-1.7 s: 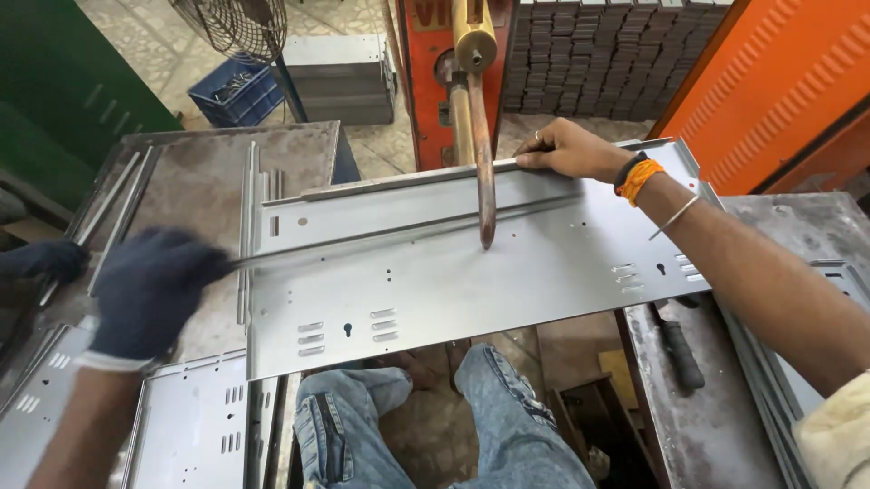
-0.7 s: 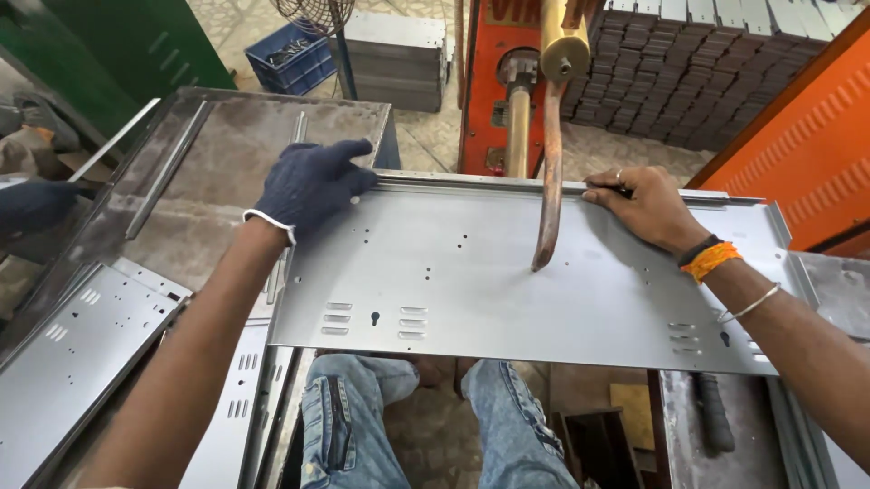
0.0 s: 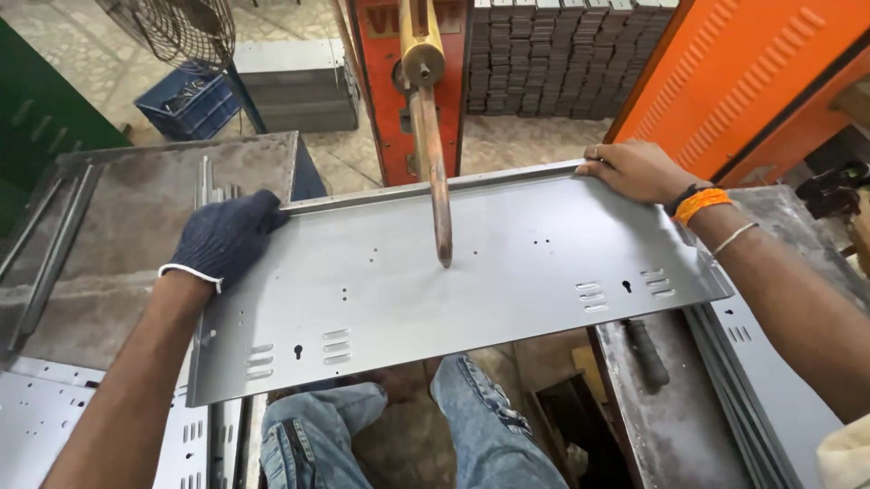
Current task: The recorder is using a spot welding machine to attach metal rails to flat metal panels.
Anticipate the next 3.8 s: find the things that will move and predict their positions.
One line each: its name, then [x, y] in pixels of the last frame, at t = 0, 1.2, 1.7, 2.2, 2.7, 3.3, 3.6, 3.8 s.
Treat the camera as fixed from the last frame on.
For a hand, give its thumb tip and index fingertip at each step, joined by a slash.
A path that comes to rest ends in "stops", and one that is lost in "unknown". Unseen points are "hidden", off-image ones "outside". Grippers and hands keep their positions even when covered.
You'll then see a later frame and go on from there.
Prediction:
louvered metal panel: [459, 278] [482, 359] [558, 343] [563, 339] [630, 332] [616, 321] [481, 329] [387, 348]
long metal spacer strip: [455, 183] [463, 249] [543, 238] [540, 234] [601, 230] [599, 223] [454, 227] [365, 248]
thin metal rail: [455, 192] [470, 254] [543, 245] [540, 241] [601, 238] [599, 230] [455, 234] [365, 256]
left hand: [274, 219]/[268, 215] [296, 287]/[282, 283] [365, 267]/[355, 264] [371, 270]/[361, 270] [413, 219]/[414, 210] [403, 218]/[406, 221] [255, 226]/[267, 240] [170, 252]/[182, 274]
right hand: [581, 167]/[591, 162] [573, 242]/[589, 226] [565, 240]/[576, 234] [561, 244]/[582, 241] [617, 233]/[648, 235] [613, 231]/[645, 227] [551, 221]/[562, 212] [505, 229]/[526, 231]

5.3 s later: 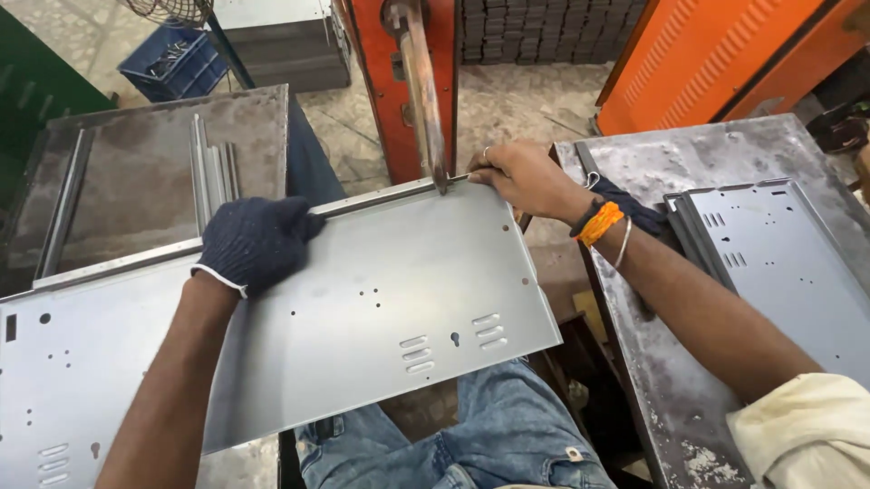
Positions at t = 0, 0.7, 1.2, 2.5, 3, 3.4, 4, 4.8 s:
louvered metal panel: [258, 333] [324, 384] [453, 466] [296, 478] [193, 411] stops
louvered metal panel: [788, 292] [788, 292] [788, 292] [788, 292] [788, 292] [788, 292] [788, 292] [473, 310]
long metal spacer strip: [258, 231] [314, 290] [441, 365] hidden [391, 331] [518, 328] [782, 369] [609, 403]
thin metal rail: [258, 240] [321, 293] [439, 372] [193, 473] hidden hidden hidden hidden
left hand: [317, 221]/[305, 222] [358, 281]/[345, 284] [504, 359]/[486, 357] [275, 375]/[280, 366] [122, 456]/[104, 444] [515, 326]/[533, 341] [620, 333]/[628, 338] [541, 294]/[548, 286]
right hand: [477, 175]/[474, 175] [508, 219]/[504, 212] [546, 382]/[539, 329] unknown

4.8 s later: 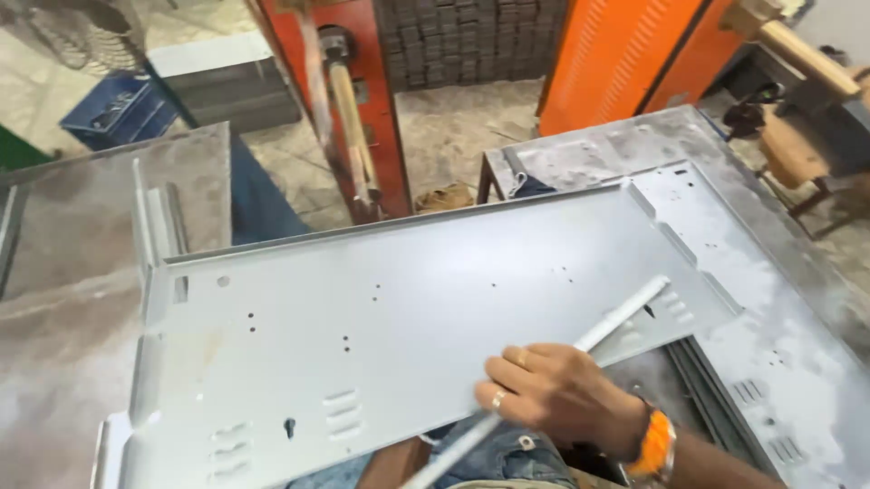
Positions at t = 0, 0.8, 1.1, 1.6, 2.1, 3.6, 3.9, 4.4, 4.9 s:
louvered metal panel: [421, 326] [398, 230] [382, 234] [435, 221] [455, 220] [401, 246] [395, 246] [401, 245] [409, 238]
long metal spacer strip: [530, 391] [587, 208] [448, 159] [396, 131] [409, 136] [372, 150] [346, 148] [331, 158] [337, 154]
thin metal rail: hidden hidden hidden hidden hidden [317, 183] [350, 160] [341, 164] [346, 159]
left hand: [487, 304]/[495, 295] [332, 301]/[355, 287] [318, 290]/[333, 282] [287, 298]/[284, 283] [209, 326]/[207, 332] [207, 229]/[197, 226] [179, 198]/[159, 185] [135, 208]/[148, 192] [170, 205]/[171, 190]
right hand: [492, 392]/[502, 390] [599, 223]/[608, 213] [441, 164]/[451, 157] [396, 129]/[407, 129] [415, 139]/[437, 141] [373, 145]/[378, 148] [379, 150]/[375, 142] [367, 155]/[368, 149] [369, 153]/[369, 148]

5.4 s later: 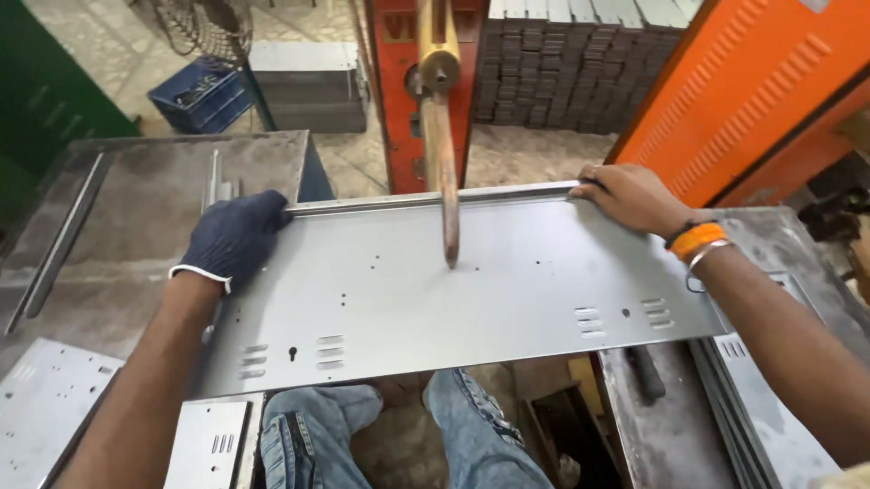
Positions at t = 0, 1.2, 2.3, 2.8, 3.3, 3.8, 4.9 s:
louvered metal panel: [469, 288] [483, 361] [615, 344] [625, 342] [455, 347] [368, 365] [264, 380]
long metal spacer strip: [462, 194] [496, 251] [590, 243] [613, 243] [463, 241] [379, 255] [283, 272]
thin metal rail: [462, 202] [496, 260] [590, 253] [613, 250] [463, 251] [386, 264] [283, 281]
left hand: [279, 222]/[280, 217] [318, 269]/[312, 260] [417, 225]/[416, 232] [428, 221]/[434, 228] [289, 257]/[257, 270] [398, 274]/[384, 254] [345, 275]/[326, 277]
right hand: [577, 190]/[586, 188] [538, 255]/[551, 250] [615, 245]/[641, 248] [635, 250]/[656, 248] [542, 248]/[549, 234] [494, 250]/[511, 252] [497, 253]/[498, 250]

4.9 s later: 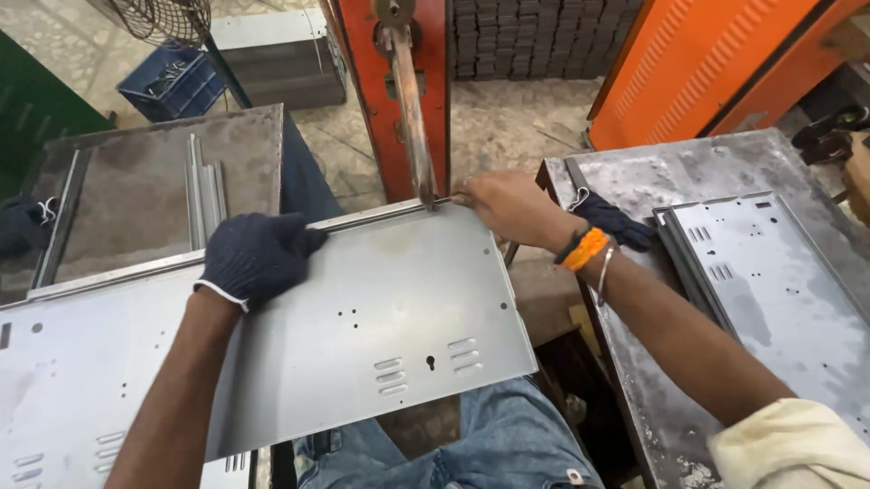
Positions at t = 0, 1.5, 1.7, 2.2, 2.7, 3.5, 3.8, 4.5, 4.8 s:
louvered metal panel: [252, 346] outside outside outside [172, 444] stops
stained louvered metal panel: [782, 306] [782, 306] [782, 306] [782, 306] [782, 306] [782, 306] [782, 306] [688, 332] [528, 375]
long metal spacer strip: [258, 240] [449, 383] [431, 379] [555, 337] [398, 362] [784, 414] [782, 370] [674, 457] [656, 445]
thin metal rail: [258, 249] [450, 392] [431, 387] outside [118, 450] stops
left hand: [322, 238]/[304, 242] [453, 428]/[425, 399] [445, 419]/[418, 394] [285, 452]/[292, 433] outside [650, 341]/[650, 339] [655, 341]/[657, 344] [636, 309]/[673, 322] [549, 298]/[550, 291]
right hand: [474, 202]/[477, 199] [544, 414]/[536, 359] [532, 402]/[530, 359] [637, 362]/[650, 330] [464, 386]/[472, 372] [744, 360]/[762, 365] [740, 361]/[763, 365] [706, 426]/[716, 422] [586, 470]/[590, 468]

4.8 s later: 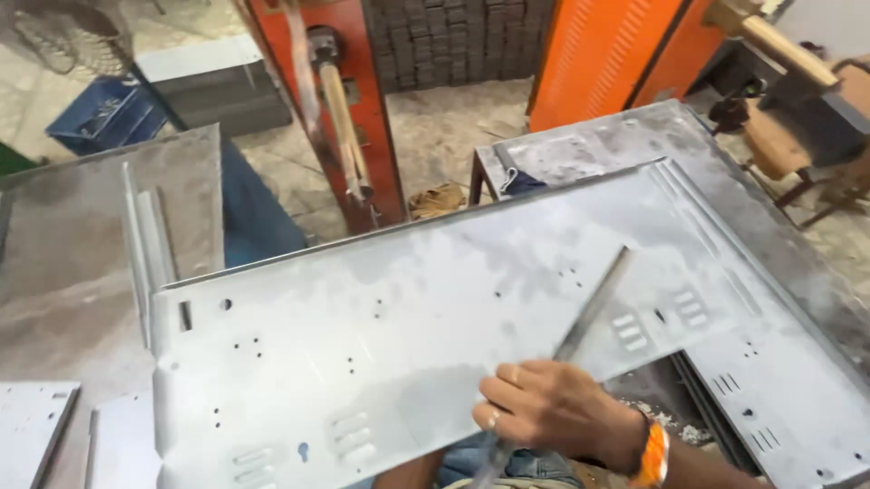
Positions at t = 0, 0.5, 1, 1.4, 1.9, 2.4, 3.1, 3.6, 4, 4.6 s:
stained louvered metal panel: [442, 333] [357, 223] [309, 222] [245, 220] [279, 214] [265, 210] [300, 216] [318, 231] [315, 232] [295, 229]
long metal spacer strip: [551, 374] [390, 303] [533, 184] [344, 155] [384, 140] [378, 140] [361, 143] [351, 152] [353, 150] [335, 151]
thin metal rail: hidden hidden hidden hidden hidden hidden [14, 245] [167, 286] [183, 259] [327, 165]
left hand: [475, 273]/[480, 268] [407, 296]/[401, 277] [356, 273]/[378, 256] [376, 294]/[388, 277] [192, 321]/[185, 319] [199, 328]/[192, 331] [38, 447]/[48, 432] outside outside [163, 213]/[135, 213]
right hand: [496, 406]/[497, 403] [402, 292]/[392, 278] [512, 188]/[525, 182] [347, 157]/[361, 136] [388, 144]/[401, 144] [389, 146]/[398, 139] [369, 141]/[371, 139] [358, 151]/[356, 149] [357, 150]/[359, 150] [360, 159]/[356, 146]

